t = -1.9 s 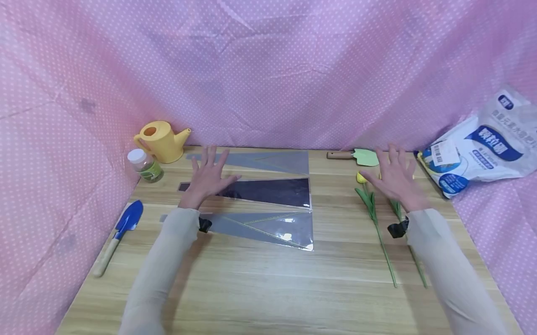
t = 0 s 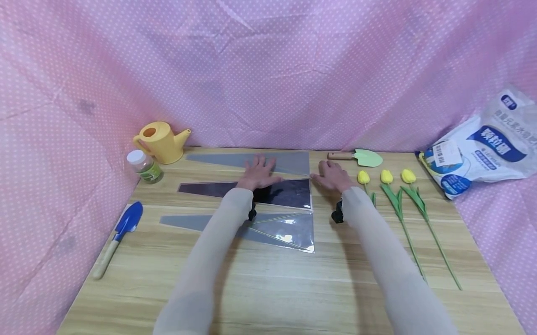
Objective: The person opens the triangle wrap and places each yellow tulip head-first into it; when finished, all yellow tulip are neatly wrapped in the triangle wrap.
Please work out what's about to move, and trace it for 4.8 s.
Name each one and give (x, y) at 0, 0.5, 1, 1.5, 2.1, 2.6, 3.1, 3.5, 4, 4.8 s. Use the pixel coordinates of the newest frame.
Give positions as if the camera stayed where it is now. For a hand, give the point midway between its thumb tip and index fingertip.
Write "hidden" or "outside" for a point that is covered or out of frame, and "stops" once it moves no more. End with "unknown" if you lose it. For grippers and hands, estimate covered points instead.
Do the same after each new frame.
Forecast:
right hand: (316, 174) (314, 169) (313, 169) (313, 168) (307, 166) (308, 167) (307, 165) (302, 155) (307, 150) (304, 149)

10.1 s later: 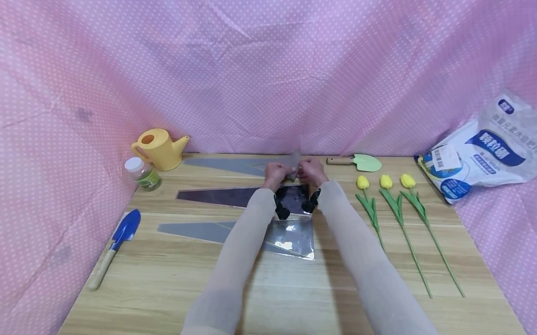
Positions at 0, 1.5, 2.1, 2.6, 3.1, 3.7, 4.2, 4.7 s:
right hand: (298, 164) (308, 176) (310, 162) (343, 161) (378, 183) (383, 217) (380, 238) (383, 241)

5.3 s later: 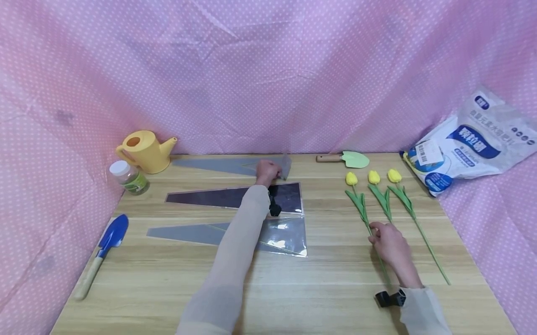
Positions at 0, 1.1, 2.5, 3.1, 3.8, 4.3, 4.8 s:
yellow tulip with green stem: (367, 220) (362, 215) (361, 202) (368, 198) (368, 194) (367, 184) (360, 173)
right hand: (372, 235) (366, 230) (357, 212) (361, 205) (358, 197) (356, 185) (350, 172)

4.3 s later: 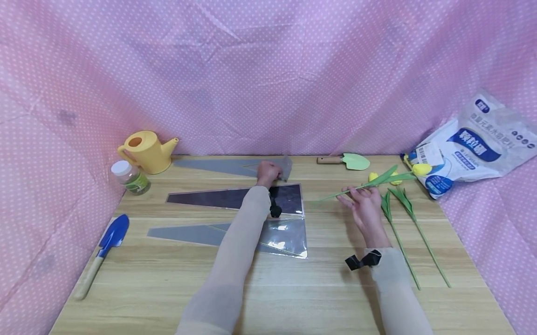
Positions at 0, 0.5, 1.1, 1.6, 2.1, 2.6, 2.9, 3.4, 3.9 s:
yellow tulip with green stem: (368, 185) (363, 174) (353, 167) (343, 162) (339, 158) (334, 156) (332, 155) stops
left hand: (279, 173) (278, 173) (278, 174) (277, 175) (279, 172) (279, 171) (280, 169) (283, 165) (285, 163)
right hand: (356, 187) (350, 174) (341, 166) (333, 162) (327, 157) (324, 155) (322, 154) stops

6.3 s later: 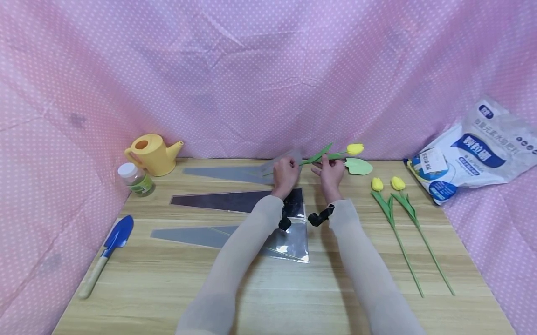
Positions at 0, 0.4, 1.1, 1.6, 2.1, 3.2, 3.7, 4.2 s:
right hand: (324, 153) (322, 156) (325, 161) (318, 162) (321, 162) (309, 162) stops

